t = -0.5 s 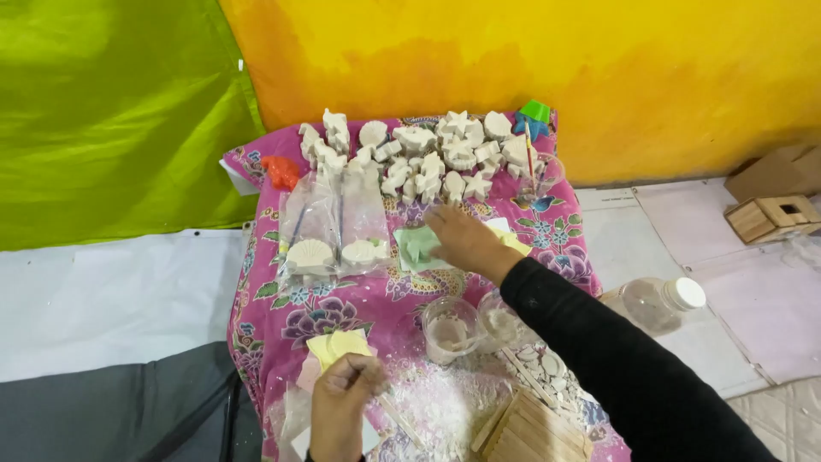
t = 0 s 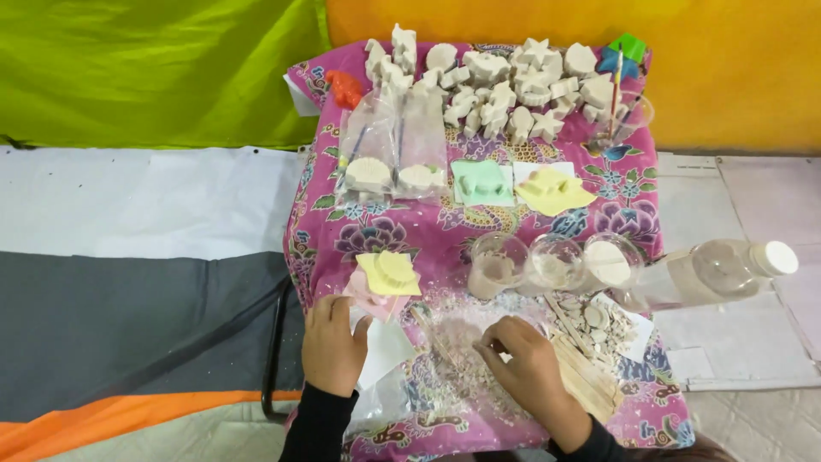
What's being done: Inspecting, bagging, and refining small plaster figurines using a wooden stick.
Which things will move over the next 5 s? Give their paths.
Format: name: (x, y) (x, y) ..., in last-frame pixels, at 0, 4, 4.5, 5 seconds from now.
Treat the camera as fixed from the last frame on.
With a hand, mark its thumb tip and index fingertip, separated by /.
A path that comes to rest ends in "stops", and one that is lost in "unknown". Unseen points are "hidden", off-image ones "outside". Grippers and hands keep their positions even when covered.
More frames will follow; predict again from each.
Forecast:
right hand: (480, 346)/(488, 346) (518, 67)/(487, 58) (514, 59)/(502, 43) (523, 72)/(503, 111)

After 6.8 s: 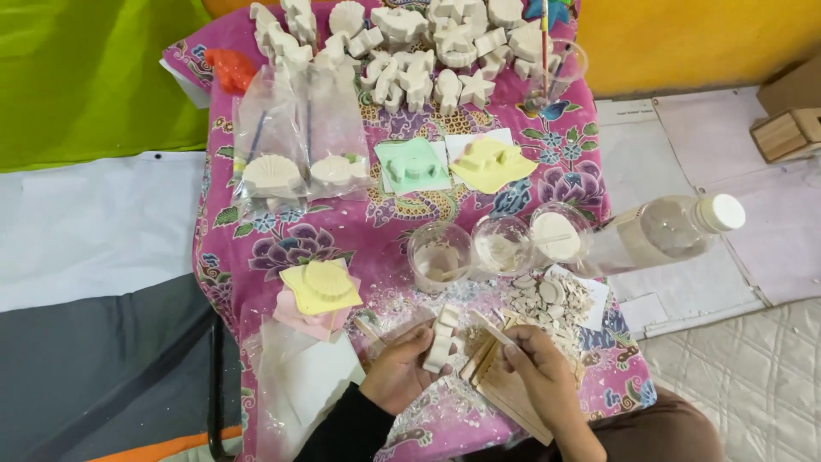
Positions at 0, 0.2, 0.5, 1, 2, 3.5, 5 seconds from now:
white plaster dolphin figurine: (443, 340) (436, 348) (429, 352) (431, 354) (434, 350) (413, 332) (410, 341)
flat wooden stick: (495, 331) (467, 320) (453, 322) (454, 327) (444, 342) (414, 349) (425, 333)
left hand: (428, 333)/(449, 321) (428, 340)/(452, 332) (423, 341)/(449, 330) (423, 338)/(451, 338) (427, 343)/(441, 339) (400, 324)/(422, 307) (400, 322)/(438, 318)
right hand: (511, 352)/(502, 339) (486, 345)/(479, 324) (474, 344)/(468, 326) (476, 348)/(471, 331) (469, 358)/(459, 353) (438, 369)/(431, 361) (454, 355)/(444, 343)

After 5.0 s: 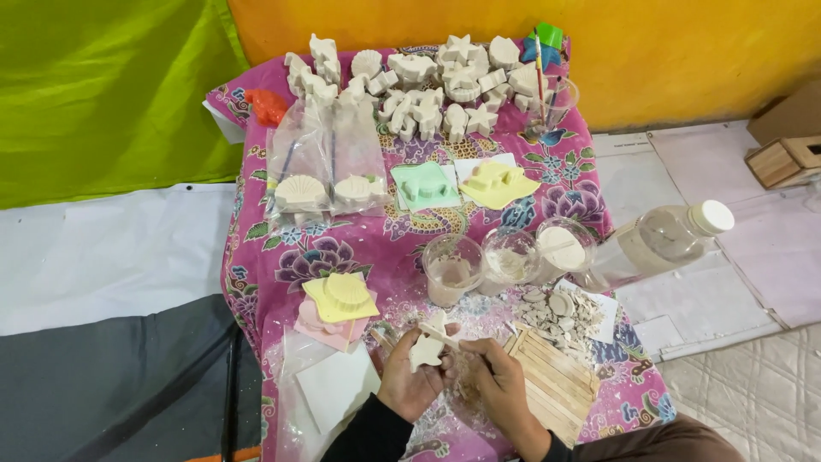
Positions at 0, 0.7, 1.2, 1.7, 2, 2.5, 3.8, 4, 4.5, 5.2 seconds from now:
flat wooden stick: (443, 338) (446, 329) (430, 352) (440, 350) (429, 349) (423, 357) (431, 362) (442, 330) (436, 355) (453, 334)
left hand: (419, 328)/(454, 324) (428, 329)/(437, 335) (423, 327)/(439, 329) (422, 325)/(437, 332) (417, 321)/(445, 315) (414, 324)/(439, 314) (425, 327)/(449, 313) (426, 331)/(449, 322) (425, 327)/(455, 318) (429, 334)/(453, 334)
right hand: (470, 358)/(461, 346) (477, 350)/(466, 336) (456, 371)/(449, 359) (470, 369)/(461, 352) (453, 373)/(447, 357) (447, 378)/(440, 364) (462, 375)/(454, 364) (471, 352)/(462, 338) (464, 373)/(454, 359) (482, 354)/(474, 340)

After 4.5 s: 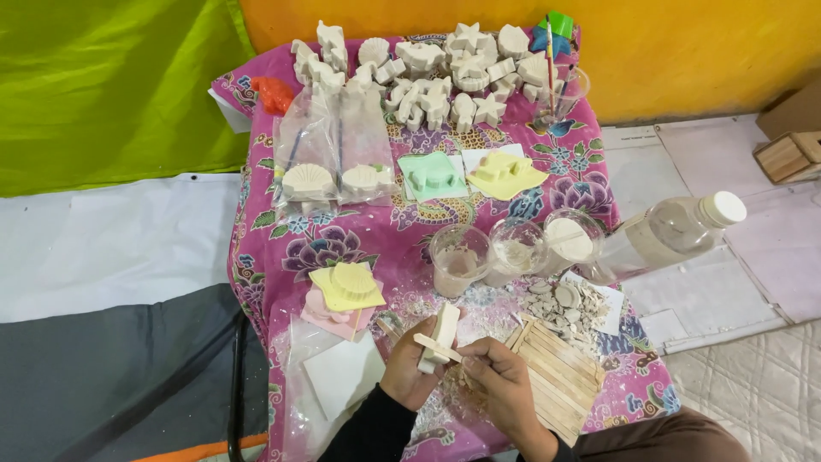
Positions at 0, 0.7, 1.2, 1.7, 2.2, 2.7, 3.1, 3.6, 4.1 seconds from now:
white plaster dolphin figurine: (440, 338) (442, 345) (439, 341) (440, 343) (437, 344) (430, 338) (423, 332) (417, 328) (415, 332)
flat wooden stick: (440, 348) (458, 327) (443, 340) (459, 324) (456, 323) (430, 342) (427, 346) (429, 338) (416, 356)
left hand: (430, 320)/(459, 311) (433, 326)/(457, 327) (430, 324)/(462, 315) (434, 320)/(452, 319) (430, 325)/(449, 326) (419, 319)/(454, 309) (414, 314)/(444, 302) (402, 318)/(431, 297) (400, 319)/(428, 300)
right hand: (468, 365)/(459, 352) (486, 347)/(478, 333) (469, 359)/(463, 347) (486, 343)/(476, 334) (474, 342)/(470, 329) (457, 360)/(451, 345) (457, 367)/(448, 350) (448, 360)/(444, 345) (441, 378)/(434, 359)

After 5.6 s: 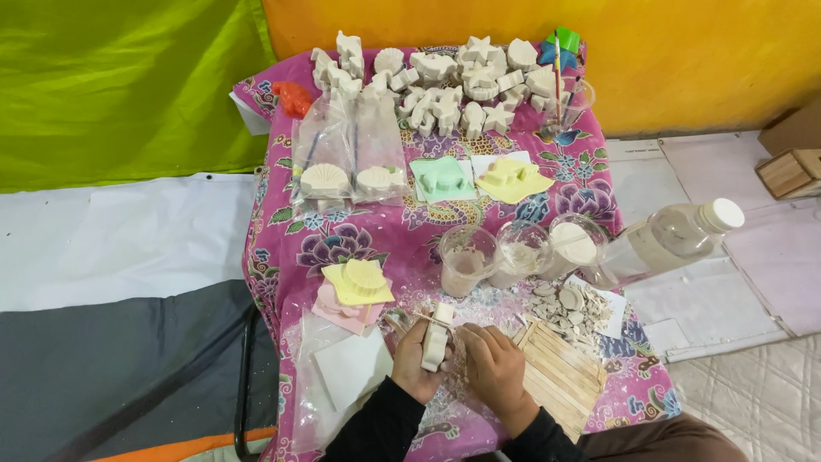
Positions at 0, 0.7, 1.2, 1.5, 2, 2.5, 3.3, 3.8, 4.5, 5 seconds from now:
white plaster dolphin figurine: (436, 338) (441, 343) (442, 344) (435, 337) (432, 334) (421, 324) (428, 330) stops
flat wooden stick: (437, 322) (441, 340) (451, 342) (440, 335) (436, 343) (427, 355) (447, 327) (444, 320) (445, 316) (437, 325)
left hand: (427, 321)/(440, 319) (432, 313)/(445, 320) (434, 312)/(447, 324) (424, 307)/(440, 315) (420, 308)/(442, 313) (403, 304)/(425, 305) (417, 306)/(431, 309) (414, 310)/(429, 307) stops
right hand: (465, 339)/(463, 329) (466, 348)/(461, 346) (474, 348)/(470, 349) (469, 356)/(460, 339) (463, 359)/(455, 345) (451, 366)/(445, 354) (467, 343)/(462, 331) (465, 335)/(457, 323) (468, 332)/(461, 320) (458, 338)/(449, 327)

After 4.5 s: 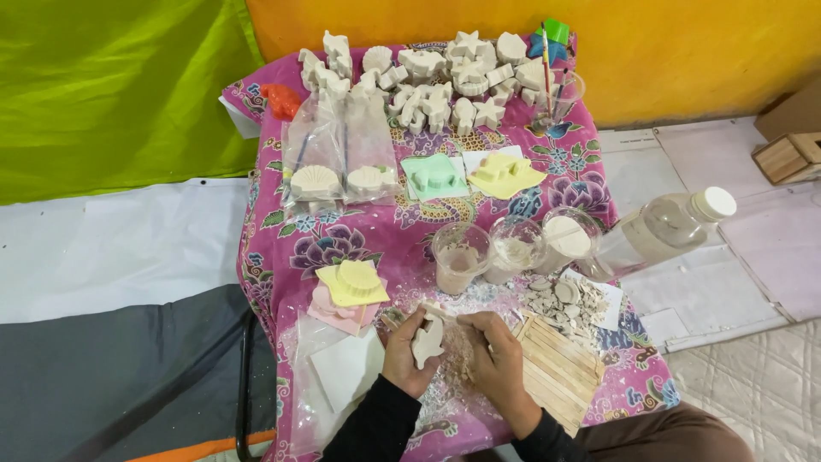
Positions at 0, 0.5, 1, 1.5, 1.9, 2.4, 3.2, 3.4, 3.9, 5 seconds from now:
flat wooden stick: (444, 316) (436, 324) (432, 328) (425, 330) (430, 347) (433, 337) (420, 340) (411, 364) (426, 332) (428, 315)
left hand: (418, 312)/(427, 314) (414, 314)/(427, 308) (405, 310)/(420, 305) (404, 312)/(416, 302) (404, 305)/(420, 304) (399, 309)/(416, 298) (400, 309)/(418, 305) (399, 310)/(416, 304) (407, 311)/(418, 304) (429, 348)/(421, 308)
right hand: (467, 332)/(459, 320) (457, 338)/(448, 327) (450, 346)/(444, 332) (450, 347)/(437, 332) (455, 362)/(443, 349) (451, 359)/(444, 341) (442, 360)/(433, 345) (436, 377)/(424, 363) (452, 346)/(440, 332) (450, 333)/(440, 318)

